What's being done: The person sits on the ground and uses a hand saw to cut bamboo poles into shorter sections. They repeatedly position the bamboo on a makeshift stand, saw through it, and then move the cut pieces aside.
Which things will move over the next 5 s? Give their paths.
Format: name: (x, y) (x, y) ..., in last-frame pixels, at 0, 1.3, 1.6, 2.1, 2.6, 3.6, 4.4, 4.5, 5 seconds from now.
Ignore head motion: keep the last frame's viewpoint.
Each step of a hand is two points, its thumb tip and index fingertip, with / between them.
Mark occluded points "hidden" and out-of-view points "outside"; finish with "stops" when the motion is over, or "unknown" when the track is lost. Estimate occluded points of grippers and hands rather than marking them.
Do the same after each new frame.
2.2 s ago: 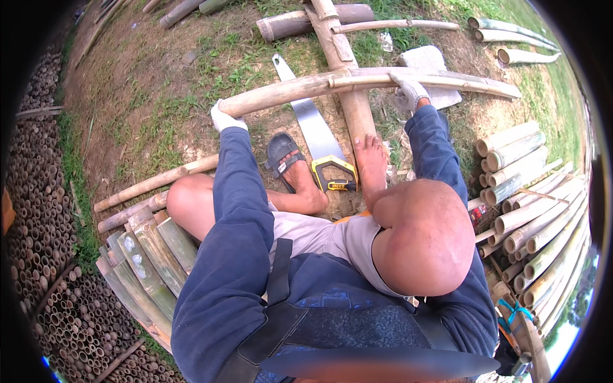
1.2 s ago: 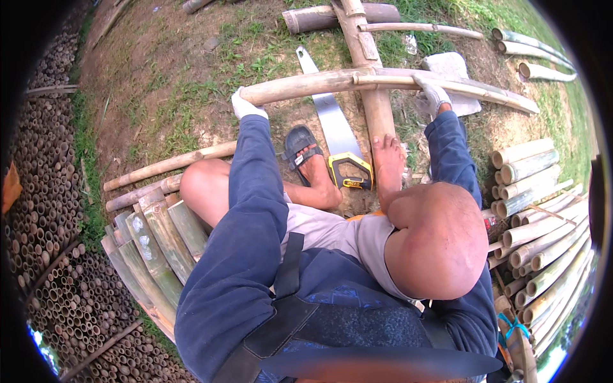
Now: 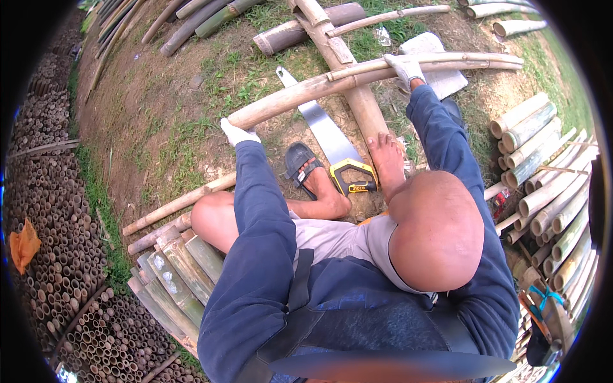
thick tan bamboo pole: (369, 74) (391, 70) (382, 75) (376, 74) (371, 76) stops
thin bamboo measuring stick: (436, 57) (439, 67) stops
left hand: (220, 119)/(229, 117) (224, 121)/(229, 114) (224, 126)/(233, 118) (228, 128)/(236, 119) (229, 128)/(239, 119) (231, 129)/(242, 121) (228, 130)/(240, 120) stops
right hand: (386, 53)/(389, 62) (381, 65)/(399, 77) (384, 67)/(402, 76) (391, 66)/(403, 76) (393, 66)/(407, 75) (394, 66)/(400, 78) (393, 67)/(395, 60) (388, 69)/(389, 62) (364, 59)/(366, 57)

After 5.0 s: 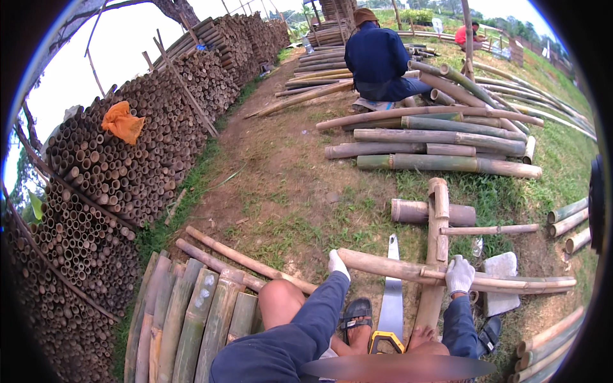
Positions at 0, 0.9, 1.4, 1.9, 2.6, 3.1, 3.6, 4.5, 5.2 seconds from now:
thick tan bamboo pole: (448, 277) (448, 276) (447, 272) (433, 268) (362, 254) (359, 252) (357, 251) (439, 271) (440, 272)
thin bamboo measuring stick: (503, 284) (501, 284) (502, 278) (438, 263) hidden hidden hidden (441, 267) (441, 268)
left hand: (330, 249)/(339, 249) (331, 249)/(341, 250) (323, 220)/(312, 213) (190, 265)/(179, 263) (200, 275)/(191, 276) stops
right hand: (454, 262)/(455, 261) (450, 259)/(454, 260) (453, 248)/(458, 250) (454, 245)/(458, 243) (454, 246)/(460, 242) unknown

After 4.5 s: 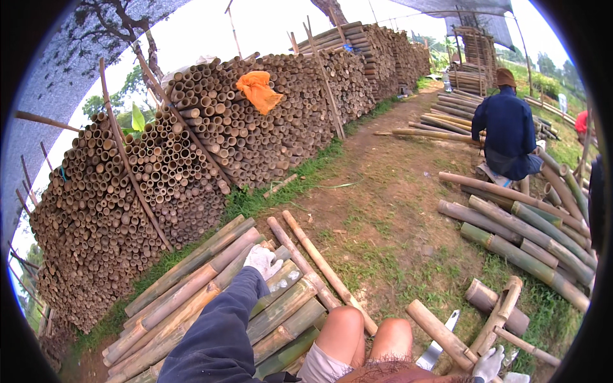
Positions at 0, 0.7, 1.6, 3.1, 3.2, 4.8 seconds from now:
thin bamboo measuring stick: (475, 359) (475, 360) outside hidden hidden hidden
right hand: (495, 349)/(504, 346) (493, 352)/(501, 349) (495, 351)/(502, 348) (492, 331)/(499, 326) (492, 331)/(498, 326) (492, 344)/(497, 343)

